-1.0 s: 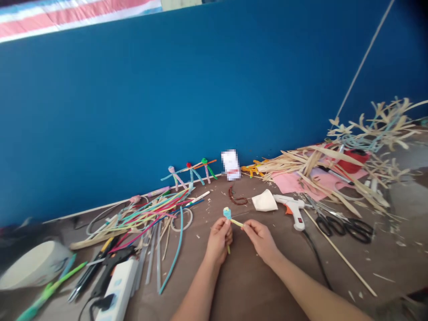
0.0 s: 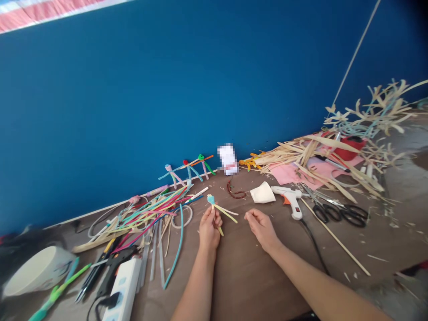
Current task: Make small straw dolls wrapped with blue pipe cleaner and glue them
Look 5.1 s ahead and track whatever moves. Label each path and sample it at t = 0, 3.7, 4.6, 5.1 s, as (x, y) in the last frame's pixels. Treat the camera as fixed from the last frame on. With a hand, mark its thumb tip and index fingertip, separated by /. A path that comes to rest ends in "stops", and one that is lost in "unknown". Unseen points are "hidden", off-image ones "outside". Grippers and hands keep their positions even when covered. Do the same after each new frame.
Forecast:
straw doll with blue head: (215, 209) (188, 246) (226, 236) (235, 241)
light blue pipe cleaner: (180, 248) (182, 223) (280, 231) (289, 240)
left hand: (216, 209)/(217, 205) (189, 240)/(188, 241) (228, 232)/(231, 231) (242, 241)/(242, 234)

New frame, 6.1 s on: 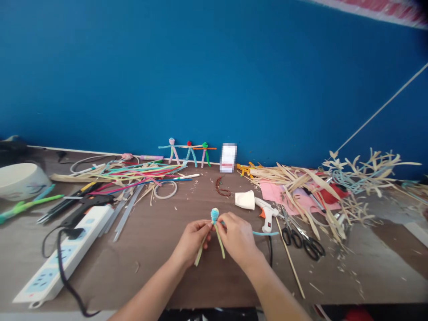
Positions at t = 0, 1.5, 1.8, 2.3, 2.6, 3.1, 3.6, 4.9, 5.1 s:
straw doll with blue head: (214, 226) (215, 244) (216, 246) (214, 248) (213, 249) stops
light blue pipe cleaner: (257, 234) (256, 230) (259, 234) (261, 242) (261, 236) (259, 232) (257, 230) (271, 257) (216, 250)
left hand: (216, 223)/(217, 227) (214, 245)/(218, 236) (212, 244)/(216, 242) (213, 248)/(214, 247) (213, 253)/(213, 249) (212, 253)/(215, 250) (211, 253)/(214, 252) (211, 252)/(211, 250) (211, 256)/(212, 254)
right hand: (220, 223)/(220, 225) (220, 242)/(219, 241) (220, 241)/(222, 242) (218, 241)/(220, 243) (219, 242)/(220, 244) (219, 246)/(222, 248) (216, 246)/(220, 247) (220, 244)/(219, 245) (221, 248)/(220, 249)

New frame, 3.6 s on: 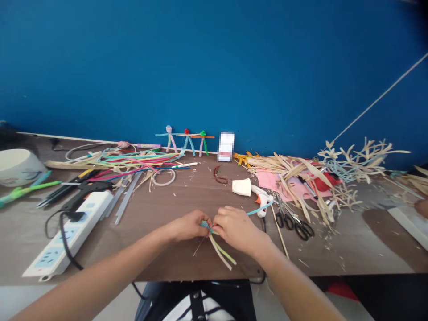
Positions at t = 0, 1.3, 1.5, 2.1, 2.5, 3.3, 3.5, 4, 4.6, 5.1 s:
straw doll with blue head: (211, 232) (210, 230) (209, 232) (212, 222) (210, 218) (210, 222) (213, 230) (208, 214) (207, 214) (207, 206)
light blue pipe cleaner: (252, 213) (265, 236) (214, 230) hidden hidden (258, 220) (215, 224) (234, 231) (259, 239) (243, 225)
left hand: (209, 234)/(212, 233) (209, 232)/(209, 231) (209, 235)/(209, 234) (214, 225)/(211, 224) (211, 220)/(209, 221) (207, 224)/(209, 223) (211, 232)/(212, 231) (209, 214)/(207, 216) (209, 213)/(207, 214) (208, 206)/(204, 206)
right hand: (214, 227)/(218, 228) (217, 226)/(216, 227) (218, 229)/(217, 230) (213, 222)/(217, 226) (213, 224)/(213, 230) (217, 215)/(214, 218) (219, 220)/(219, 224) (211, 224)/(216, 235) (224, 228)/(212, 218) (215, 224)/(208, 221)

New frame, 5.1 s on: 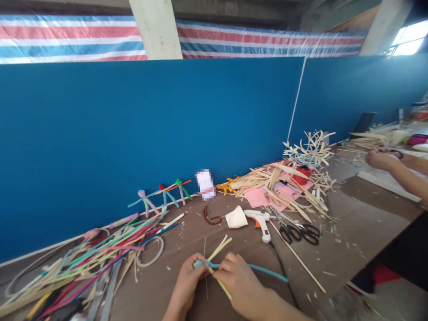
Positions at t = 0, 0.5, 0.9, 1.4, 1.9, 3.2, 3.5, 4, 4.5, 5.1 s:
light blue pipe cleaner: (253, 267) (251, 269) (249, 264) (245, 257) (249, 266) (249, 267) (249, 266) (250, 269) (239, 270) (225, 271)
right hand: (224, 284)/(215, 284) (221, 290)/(210, 280) (219, 298)/(210, 283) (223, 292)/(214, 289) (214, 283)/(213, 295) (209, 264)/(208, 262) (210, 262)/(209, 260) (212, 262)/(210, 260) (210, 261)/(210, 262) (207, 263)/(209, 263)

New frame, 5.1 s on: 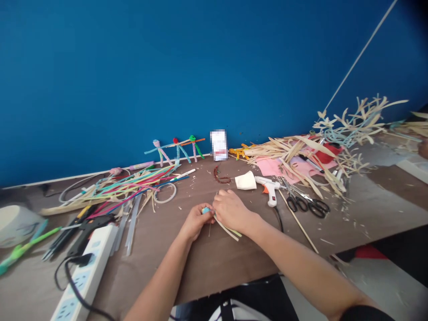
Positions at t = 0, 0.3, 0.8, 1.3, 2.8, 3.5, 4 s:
light blue pipe cleaner: (230, 220) (224, 219) (261, 228) (219, 217) hidden (221, 220) (222, 223)
left hand: (216, 212)/(213, 212) (215, 210)/(212, 211) (215, 213)/(213, 212) (218, 221)/(216, 219) (214, 211)/(213, 211) (214, 214)/(214, 213) (214, 215)/(213, 214)
right hand: (215, 211)/(217, 211) (225, 207)/(223, 210) (219, 216)/(219, 217) (221, 214)/(222, 216) (214, 213)/(212, 209) stops

